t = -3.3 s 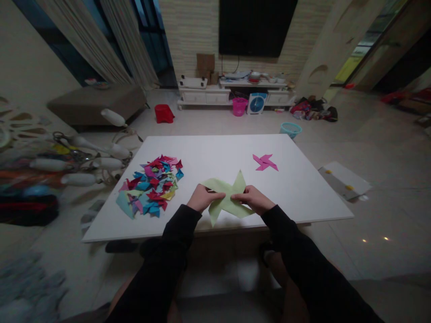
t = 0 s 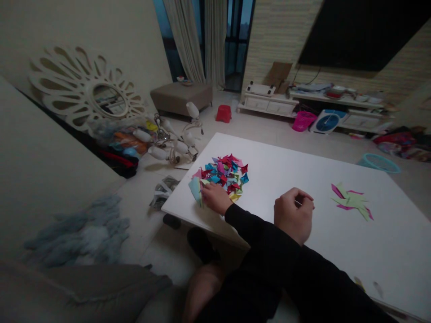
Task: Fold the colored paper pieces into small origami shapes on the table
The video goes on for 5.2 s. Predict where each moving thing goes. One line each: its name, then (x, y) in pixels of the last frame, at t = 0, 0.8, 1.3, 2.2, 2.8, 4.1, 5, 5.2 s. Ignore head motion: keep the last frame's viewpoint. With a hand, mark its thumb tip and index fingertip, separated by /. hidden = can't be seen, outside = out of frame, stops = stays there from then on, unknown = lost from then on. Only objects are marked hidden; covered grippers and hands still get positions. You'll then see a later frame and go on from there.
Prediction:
light blue paper airplane: (195, 188) (191, 183) (297, 187) (333, 203) (331, 204) (330, 209) (327, 205) (320, 205)
left hand: (307, 200)/(313, 202) (306, 201)/(313, 203) (310, 208)/(312, 205) (368, 234)/(339, 216) (368, 235)/(330, 213) (346, 222)/(333, 211) (345, 225)/(327, 207) (352, 225)/(329, 207)
right hand: (204, 196)/(204, 195) (198, 193)/(196, 189) (290, 209)/(283, 211) (349, 232)/(346, 238) (346, 230)/(346, 238) (356, 227)/(345, 230) (362, 228)/(352, 229) (352, 229)/(345, 228)

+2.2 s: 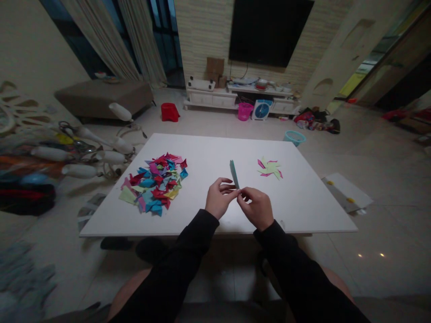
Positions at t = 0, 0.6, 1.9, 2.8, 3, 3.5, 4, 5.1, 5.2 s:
light blue paper airplane: (234, 175) (233, 176) (232, 180) (230, 178) (226, 180) (226, 177) (223, 177) (221, 175) (218, 173)
left hand: (244, 190)/(232, 184) (242, 191)/(225, 183) (230, 187)/(227, 181) (232, 189)/(225, 179) (235, 188)/(226, 179) (236, 189)/(227, 181) (230, 183)/(220, 181) (234, 187)/(225, 189) (233, 188)/(224, 189)
right hand: (239, 194)/(239, 199) (236, 193)/(238, 199) (237, 189)/(236, 193) (240, 188)/(239, 190) (236, 190)/(236, 191) (233, 193)/(237, 190) (234, 193)/(238, 190) (233, 195)/(231, 194) (233, 195)/(230, 194)

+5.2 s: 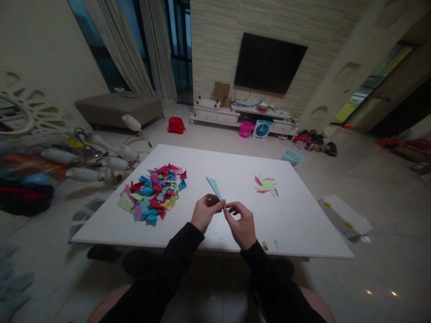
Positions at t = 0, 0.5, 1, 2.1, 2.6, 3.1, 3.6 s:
light blue paper airplane: (215, 188) (272, 200) (309, 212) (254, 203) (274, 197) (265, 178) (246, 175)
left hand: (227, 203)/(219, 203) (228, 202)/(220, 202) (247, 209)/(241, 209) (225, 204)/(220, 201) (216, 192)/(211, 195) (224, 178)/(220, 179) (215, 174)/(213, 175)
right hand: (227, 210)/(224, 209) (233, 214)/(232, 214) (248, 208)/(251, 211) (248, 201)/(247, 205) (248, 195)/(246, 199) (256, 198)/(255, 204) (244, 199)/(243, 204)

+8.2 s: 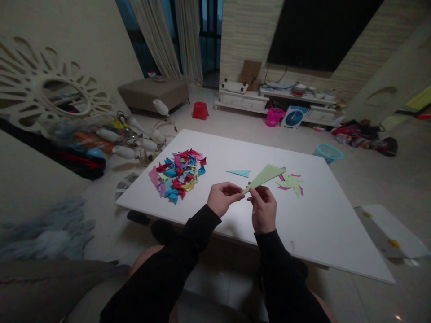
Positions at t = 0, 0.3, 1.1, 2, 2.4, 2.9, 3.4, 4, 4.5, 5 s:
light green paper airplane: (265, 176) (263, 170) (258, 174) (239, 179) (239, 179) (238, 178) (229, 178) (235, 177) stops
left hand: (248, 197)/(241, 192) (249, 197)/(242, 194) (249, 195)/(241, 192) (243, 191)/(239, 194) (241, 190)/(238, 194) (240, 188)/(236, 197) (236, 190)/(237, 192) (244, 191)/(233, 183) (245, 191)/(234, 181) (243, 188)/(239, 182)
right hand: (251, 188)/(253, 189) (249, 189)/(252, 191) (254, 189)/(255, 192) (243, 193)/(246, 196) (241, 194)/(245, 197) (242, 195)/(244, 194) (239, 196)/(237, 194) (244, 193)/(245, 195) (241, 195)/(241, 196) (242, 192)/(243, 193)

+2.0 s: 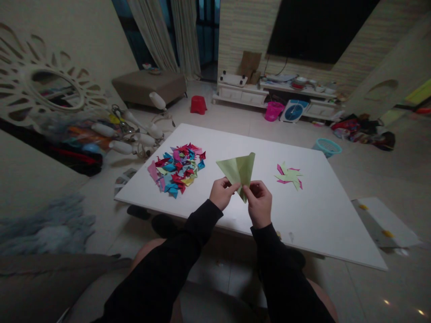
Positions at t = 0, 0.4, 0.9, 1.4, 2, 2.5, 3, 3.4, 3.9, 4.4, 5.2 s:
light green paper airplane: (239, 171) (239, 172) (238, 171) (229, 170) (235, 169) (231, 169) (235, 169) (238, 170) (240, 171) (236, 172) (234, 169)
left hand: (243, 183)/(239, 187) (242, 183)/(239, 186) (240, 180)/(236, 190) (236, 182)/(238, 184) (244, 183)/(233, 176) (246, 183)/(234, 174) (244, 180)/(239, 174) (244, 181)/(241, 175) (243, 185)/(240, 181) (242, 184)/(234, 179) (245, 185)/(237, 181)
right hand: (243, 185)/(246, 188) (242, 186)/(245, 189) (242, 187)/(245, 187) (240, 188)/(238, 186) (244, 185)/(245, 187) (241, 187)/(241, 188) (242, 185)/(243, 185) (243, 184)/(245, 185) (245, 185)/(251, 183) (247, 184)/(250, 184) (240, 186)/(244, 185)

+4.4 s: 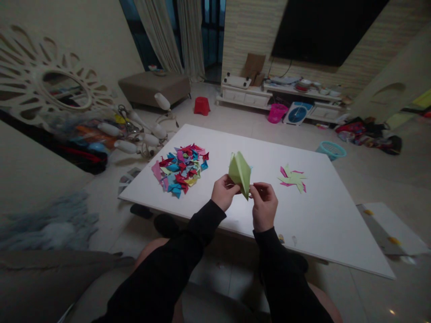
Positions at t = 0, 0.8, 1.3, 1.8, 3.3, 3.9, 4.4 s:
light green paper airplane: (240, 173) (238, 170) (245, 178) (247, 185) (238, 179) (242, 190) (236, 200)
left hand: (247, 185)/(239, 181) (249, 187)/(241, 183) (245, 187)/(245, 181) (243, 189)/(246, 180) (250, 186)/(244, 180) (249, 187)/(243, 185) (240, 189)/(237, 192)
right hand: (251, 186)/(254, 186) (244, 188)/(248, 187) (247, 188)/(253, 178) (252, 187)/(251, 183) (245, 190)/(243, 189) (244, 191)/(244, 191) (239, 197)/(242, 195)

